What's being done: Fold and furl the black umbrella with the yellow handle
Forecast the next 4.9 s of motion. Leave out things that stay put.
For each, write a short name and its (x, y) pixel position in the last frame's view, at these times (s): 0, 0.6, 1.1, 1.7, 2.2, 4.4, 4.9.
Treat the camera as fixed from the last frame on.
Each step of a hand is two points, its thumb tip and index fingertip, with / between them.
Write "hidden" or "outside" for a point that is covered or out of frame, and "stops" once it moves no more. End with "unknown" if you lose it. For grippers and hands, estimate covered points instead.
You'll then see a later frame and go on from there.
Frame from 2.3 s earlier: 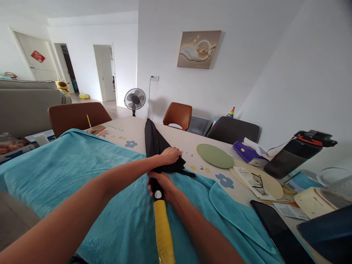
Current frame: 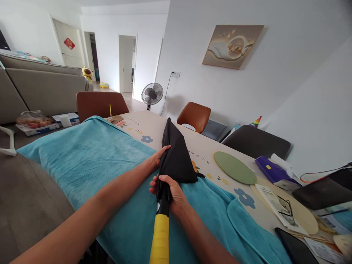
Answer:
black umbrella with yellow handle: (167, 172) (171, 172) (170, 174) (171, 170) (169, 168) (176, 167) (178, 164)
left hand: (171, 147)/(177, 153) (170, 145)/(169, 138) (194, 167)/(199, 168) (164, 142)/(169, 141) (137, 146)/(140, 147) unknown
right hand: (160, 176)/(158, 177) (163, 175)/(165, 178) (163, 176)/(165, 178) (164, 171)/(164, 177) (164, 171)/(167, 177) (176, 162)/(168, 169) (174, 164)/(171, 174)

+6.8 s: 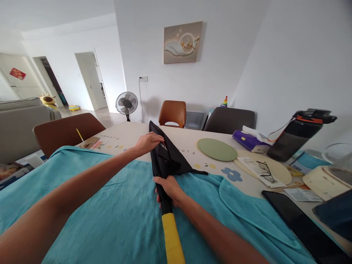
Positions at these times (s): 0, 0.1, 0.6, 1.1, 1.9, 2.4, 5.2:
left hand: (158, 141)/(164, 142) (152, 140)/(158, 140) (133, 149)/(135, 149) (149, 173)/(159, 167) (148, 179)/(145, 179) (150, 179)/(151, 179) (190, 169)/(189, 158)

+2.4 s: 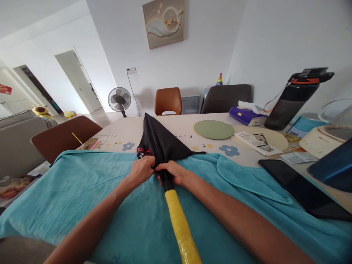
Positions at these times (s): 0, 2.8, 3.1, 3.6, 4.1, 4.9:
left hand: (150, 167)/(151, 167) (187, 152)/(186, 142) (184, 148)/(190, 148) (161, 130)/(166, 129) (130, 142)/(132, 142) (147, 169)/(145, 176)
right hand: (155, 169)/(156, 169) (156, 168)/(159, 168) (156, 168)/(160, 169) (155, 166)/(158, 168) (153, 164)/(158, 166) (157, 160)/(160, 166)

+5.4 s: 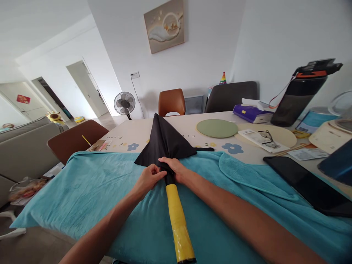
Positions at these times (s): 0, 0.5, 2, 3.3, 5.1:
left hand: (166, 171)/(158, 176) (172, 173)/(168, 193) (172, 177)/(174, 180) (159, 171)/(157, 157) (177, 169)/(174, 169)

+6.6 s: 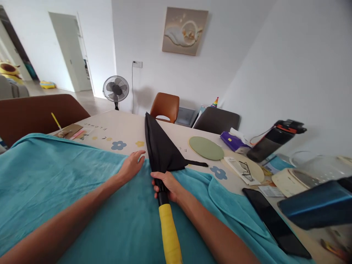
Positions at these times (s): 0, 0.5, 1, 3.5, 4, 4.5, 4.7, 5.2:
black umbrella with yellow handle: (159, 168) (160, 168) (163, 167) (172, 164) (168, 163) (164, 167) stops
left hand: (144, 157)/(148, 153) (179, 156)/(183, 158) (154, 136)/(158, 135) (165, 175)/(161, 177) (157, 167)/(161, 167) (152, 152)/(158, 154) (176, 156)/(182, 156) (180, 154)/(183, 156)
right hand: (151, 174)/(154, 179) (152, 176)/(155, 176) (153, 174)/(155, 176) (167, 157)/(164, 165) (163, 161)/(159, 166) (154, 172)/(156, 177) stops

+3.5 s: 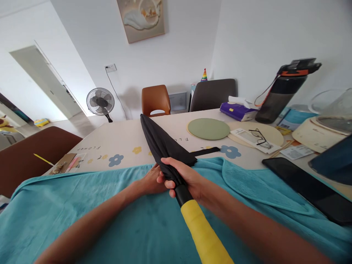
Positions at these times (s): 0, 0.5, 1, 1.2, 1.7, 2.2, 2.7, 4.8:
black umbrella with yellow handle: (169, 166) (166, 165) (164, 170) (165, 172) (165, 169) (166, 171) (166, 169) (165, 164)
left hand: (170, 177)/(166, 180) (155, 174)/(161, 172) (146, 159)/(154, 158) (174, 153)/(181, 150) (180, 148)/(184, 149) (148, 143)/(150, 136) (123, 169)/(124, 168) (157, 161)/(159, 152)
right hand: (161, 159)/(161, 171) (159, 165)/(157, 172) (155, 180)/(159, 184) (156, 178)/(159, 181) (156, 180)/(160, 181) (156, 180)/(159, 183) (157, 169)/(161, 178) (159, 171)/(162, 175)

